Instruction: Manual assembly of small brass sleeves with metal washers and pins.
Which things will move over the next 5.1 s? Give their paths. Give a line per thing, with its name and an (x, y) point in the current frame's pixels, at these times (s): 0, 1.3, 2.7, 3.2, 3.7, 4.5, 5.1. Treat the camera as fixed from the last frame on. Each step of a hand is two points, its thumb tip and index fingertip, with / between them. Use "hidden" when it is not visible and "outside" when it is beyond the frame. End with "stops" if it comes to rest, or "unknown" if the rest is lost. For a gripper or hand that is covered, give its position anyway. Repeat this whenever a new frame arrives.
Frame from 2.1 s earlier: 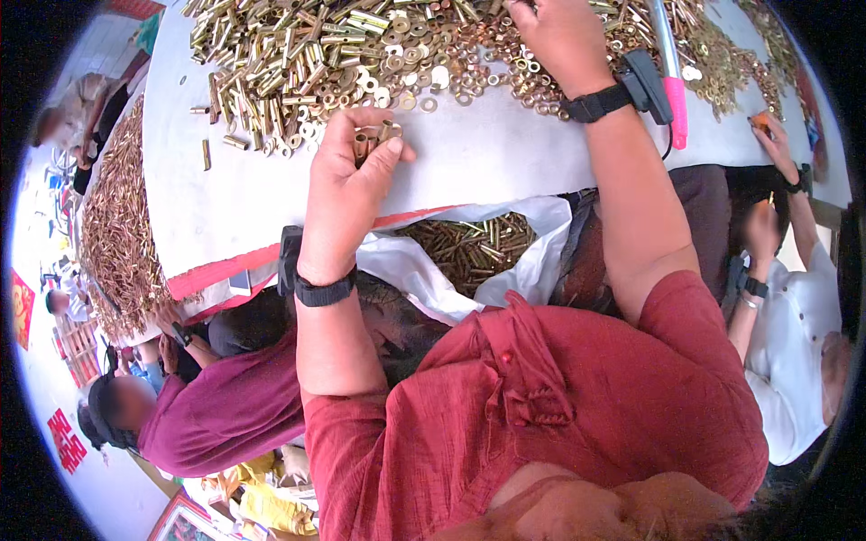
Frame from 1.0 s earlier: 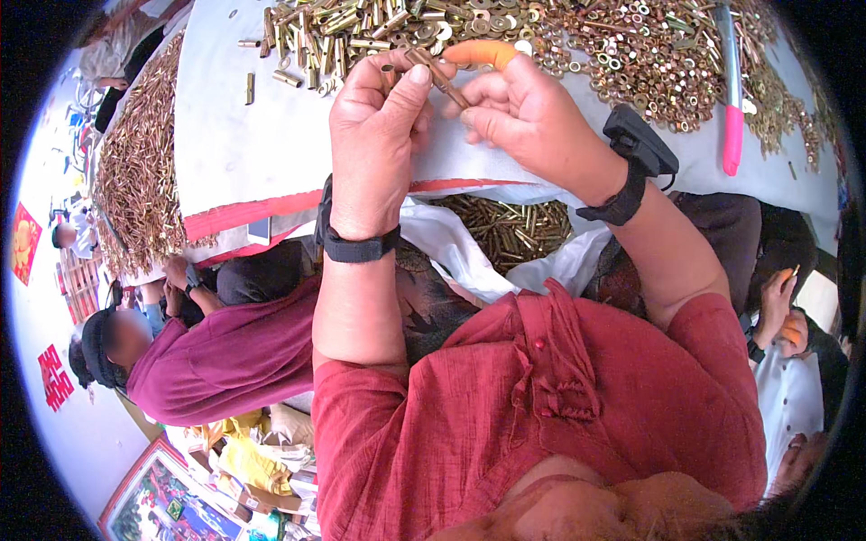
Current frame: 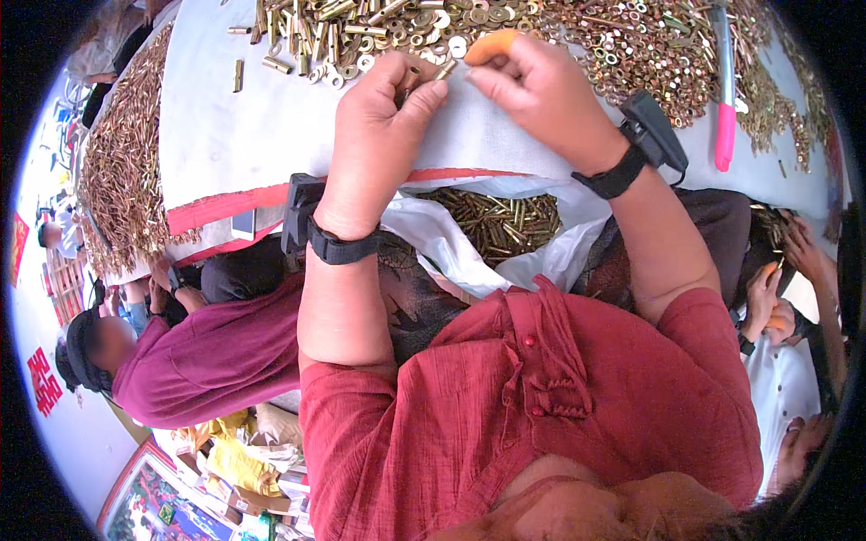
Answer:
handful of brass sleeves: (406, 87) (429, 83) (443, 92) (440, 94) (455, 90) (448, 81) (448, 109)
brass bolt pin: (444, 72) (470, 69) (482, 87) (476, 95) (491, 89) (484, 74) hidden
flat metal washer: (471, 69) (470, 71) (481, 87) (477, 94) (493, 88) (487, 73) hidden
small hex nut: hidden (525, 67) (493, 82) (486, 91) (500, 85) (496, 70) hidden
left hand: (438, 86)/(434, 82) (465, 85)/(455, 81) (475, 102)/(467, 99) (474, 105)/(470, 104) (493, 104)/(484, 103) (483, 87)/(477, 88) (461, 69)/(482, 81)
right hand: (473, 80)/(477, 64) (530, 74)/(533, 55) (502, 89)/(481, 72) (507, 89)/(492, 76) (501, 71)/(507, 79) (526, 53)/(504, 67) (623, 37)/(620, 20)

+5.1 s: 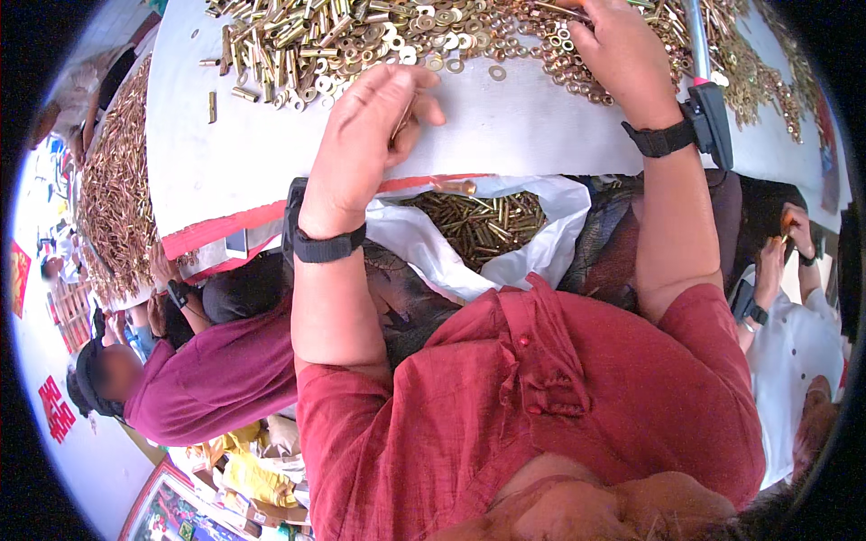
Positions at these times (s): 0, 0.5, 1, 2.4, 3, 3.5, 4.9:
handful of brass sleeves: (402, 122) (376, 124) (367, 100) (360, 94) (357, 99) (385, 99) (387, 109)
brass bolt pin: (560, 11) (443, 66) (409, 107) (378, 149) (402, 119) (408, 89) (422, 87)
left hand: (409, 80)/(433, 89) (360, 60)/(391, 53) (334, 66)/(351, 48) (306, 70)/(354, 49) (294, 72)/(348, 37) (343, 55)/(398, 30) (419, 101)/(414, 98)
right hand: (579, 22)/(575, 5) (480, 69)/(460, 51) (438, 115)/(417, 98) (405, 152)/(382, 138) (427, 131)/(403, 117) (436, 101)/(412, 79) (456, 60)/(458, 50)

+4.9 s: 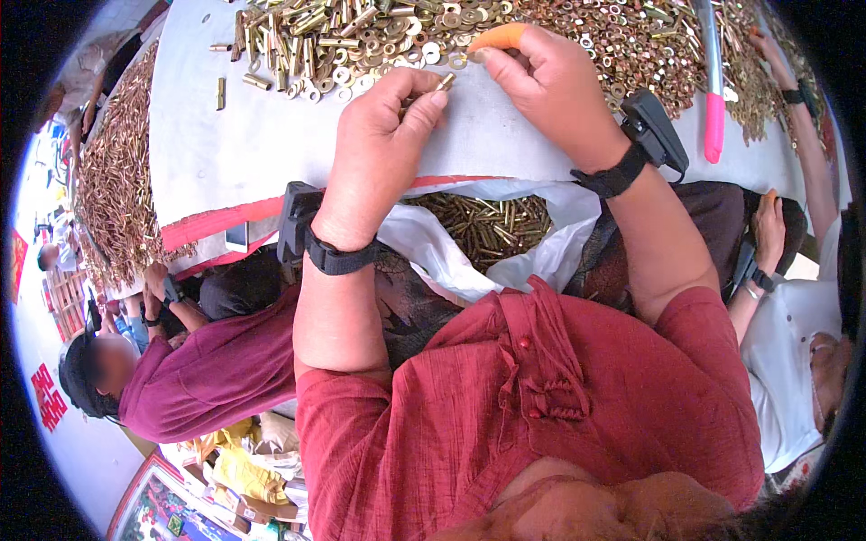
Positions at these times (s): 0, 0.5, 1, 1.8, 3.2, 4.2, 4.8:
handful of brass sleeves: (407, 104) (409, 102) (389, 100) (392, 100) (413, 95) (421, 71) (432, 60)
brass bolt pin: (444, 84) (449, 85) (428, 73) (431, 78) (449, 77) hidden hidden
flat metal washer: (472, 57) (453, 81) (429, 74) (433, 78) (451, 76) hidden hidden
small hex nut: hidden hidden hidden (495, 63) (456, 73) hidden hidden
left hand: (440, 98)/(434, 95) (449, 99)/(450, 97) (422, 84)/(428, 85) (427, 93)/(426, 90) (448, 92)/(443, 90) (434, 80)/(437, 65) (438, 72)/(447, 62)
right hand: (480, 59)/(481, 50) (464, 81)/(456, 66) (504, 67)/(501, 46) (504, 65)/(508, 47) (483, 55)/(470, 80) (524, 31)/(515, 1) (568, 9)/outside

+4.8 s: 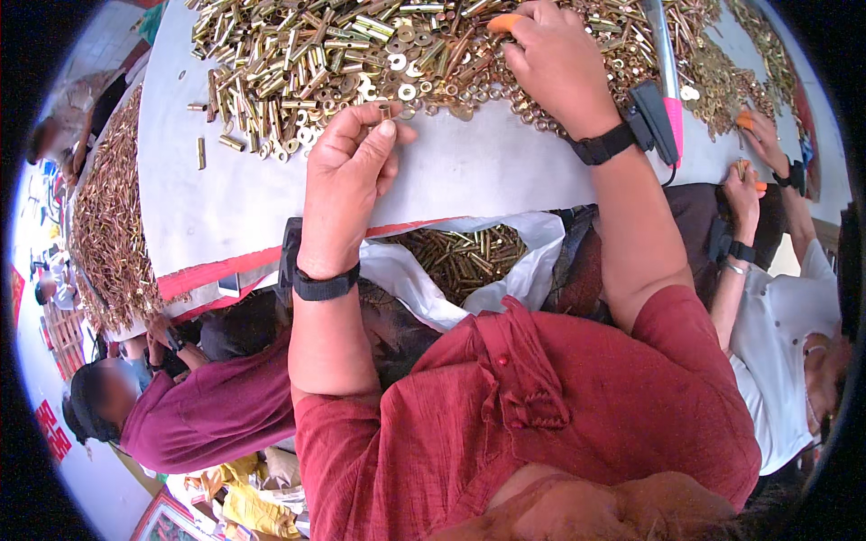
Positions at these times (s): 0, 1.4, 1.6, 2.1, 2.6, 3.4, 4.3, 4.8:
handful of brass sleeves: (384, 114) (362, 120) (374, 126) hidden hidden hidden hidden hidden
brass bolt pin: hidden (383, 127) (403, 132) (398, 124) (393, 116) (393, 125) stops
flat metal washer: hidden hidden hidden hidden hidden (442, 111) (399, 121) (398, 127)
left hand: (390, 125)/(398, 113) (361, 121)/(367, 109) (392, 134)/(387, 118) (404, 135)/(394, 128) (395, 134)/(389, 125) (388, 143)/(382, 135) (393, 144)/(392, 142) (394, 143)/(392, 140)
right hand: (512, 39)/(509, 28) (403, 149)/(404, 117) (413, 157)/(394, 102) (481, 120)/(473, 104) (443, 120)/(446, 105) (448, 118)/(451, 104) (428, 132)/(417, 105) (436, 122)/(439, 107)

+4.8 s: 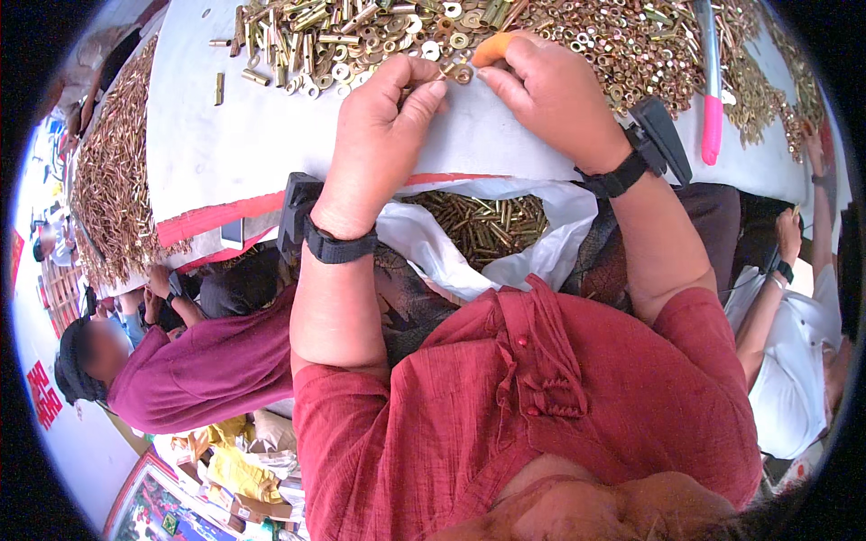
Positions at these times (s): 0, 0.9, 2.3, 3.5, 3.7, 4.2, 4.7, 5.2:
brass bolt pin: (445, 73) (452, 82) (461, 84) (457, 78) (453, 75) (448, 70) hidden hidden
flat metal washer: (445, 74) (451, 82) (464, 85) (461, 75) (457, 73) (451, 66) hidden hidden
small hex nut: (478, 70) (462, 77) (469, 81) (467, 72) (463, 71) (457, 62) hidden hidden
left hand: (439, 90)/(436, 87) (444, 97)/(440, 93) (453, 98)/(451, 97) (456, 90)/(449, 87) (451, 88)/(449, 85) (446, 88)/(444, 83) (469, 102)/(463, 96) (482, 9)/(448, 6)
right hand: (485, 76)/(488, 62) (473, 84)/(463, 67) (470, 76)/(472, 64) (490, 57)/(480, 66) (492, 58)/(475, 64) (493, 72)/(485, 73) (517, 19)/(515, 3) outside

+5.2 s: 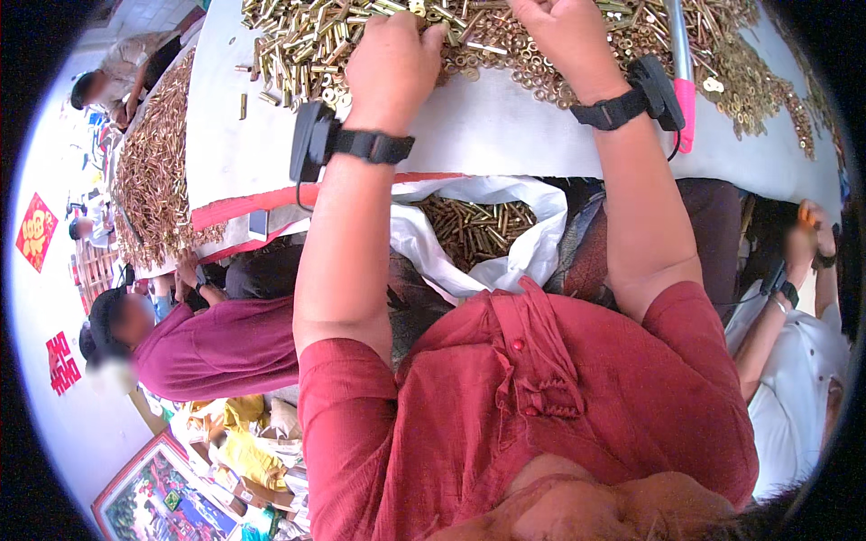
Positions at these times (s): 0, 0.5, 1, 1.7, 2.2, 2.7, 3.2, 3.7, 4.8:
handful of brass sleeves: hidden hidden hidden hidden hidden (419, 51) (397, 77) (368, 72) (357, 71)
brass bolt pin: hidden hidden hidden hidden hidden hidden (450, 24) (427, 43) (404, 72)
left hand: (440, 30)/(416, 31) (452, 39)/(433, 35) (462, 28)/(443, 22) (483, 58)/(479, 40) (454, 32)/(431, 31) (435, 51)/(410, 55) (404, 76)/(423, 62) (373, 62)/(383, 52) (371, 61)/(377, 47)
right hand: outside outside outside outside outside outside (449, 27)/outside (444, 38)/(440, 17) (420, 86)/(425, 80)

